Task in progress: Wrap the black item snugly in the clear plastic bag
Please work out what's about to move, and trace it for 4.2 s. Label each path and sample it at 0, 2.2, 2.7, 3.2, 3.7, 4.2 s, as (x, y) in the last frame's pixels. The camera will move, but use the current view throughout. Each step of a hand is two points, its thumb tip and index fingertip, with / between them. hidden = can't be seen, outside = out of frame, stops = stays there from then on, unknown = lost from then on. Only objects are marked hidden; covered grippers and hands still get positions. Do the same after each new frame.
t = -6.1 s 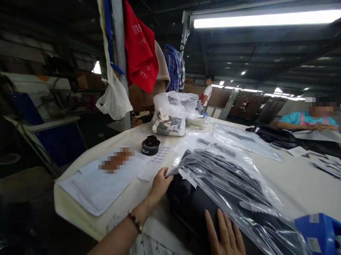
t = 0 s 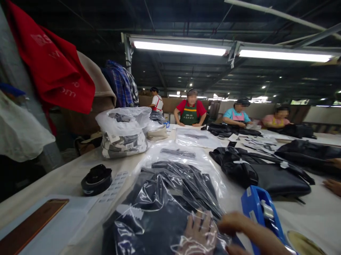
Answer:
black backpack: (168, 216) (166, 238) (176, 227) (182, 227) (181, 241) (185, 243)
clear plastic bag: (170, 205) (172, 231) (179, 225) (182, 221) (179, 236) (186, 243)
left hand: (215, 238)/(215, 225) outside outside/(173, 236) outside/(181, 235) outside outside

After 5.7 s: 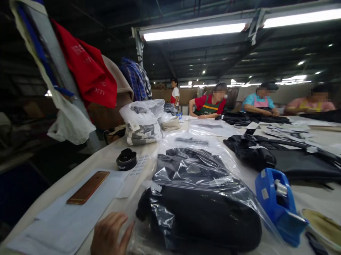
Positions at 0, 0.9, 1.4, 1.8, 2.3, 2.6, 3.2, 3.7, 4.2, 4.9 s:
black backpack: (198, 200) (190, 200) (192, 197) (192, 195) (191, 195) (192, 193) (191, 192) (192, 193) (195, 193) (192, 194)
clear plastic bag: (198, 197) (190, 193) (192, 195) (193, 196) (195, 198) (196, 194) (194, 195) (195, 195) (194, 195) (191, 197)
left hand: (125, 223)/(125, 220) (153, 207)/(153, 195) unknown

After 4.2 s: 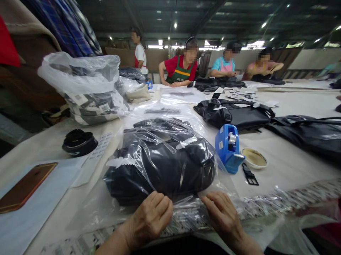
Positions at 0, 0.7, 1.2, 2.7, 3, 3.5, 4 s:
left hand: (169, 208)/(173, 204) (182, 197)/(191, 193) (182, 198)/(192, 193) (182, 189)/(187, 192) stops
right hand: (211, 203)/(201, 199) (220, 224)/(208, 216) (211, 211)/(203, 207) (228, 190)/(232, 194) (222, 180)/(229, 186) (228, 179)/(228, 180) (241, 147)/(243, 157)

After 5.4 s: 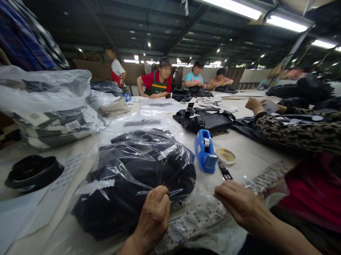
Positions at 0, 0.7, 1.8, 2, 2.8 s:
clear plastic bag: (140, 177) (138, 176) (150, 172) stops
left hand: (166, 199)/(171, 203) (165, 200)/(171, 204) (154, 215)/(155, 211) (128, 237)/(130, 225) outside/(100, 244)
right hand: (219, 195)/(219, 202) (182, 193)/(185, 192) (182, 214)/(172, 203) stops

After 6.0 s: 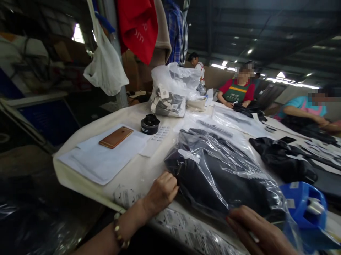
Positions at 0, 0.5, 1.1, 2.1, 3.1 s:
left hand: (175, 184)/(174, 192) (176, 186)/(173, 190) (171, 186)/(173, 188) (171, 184)/(174, 190) (167, 184)/(171, 186)

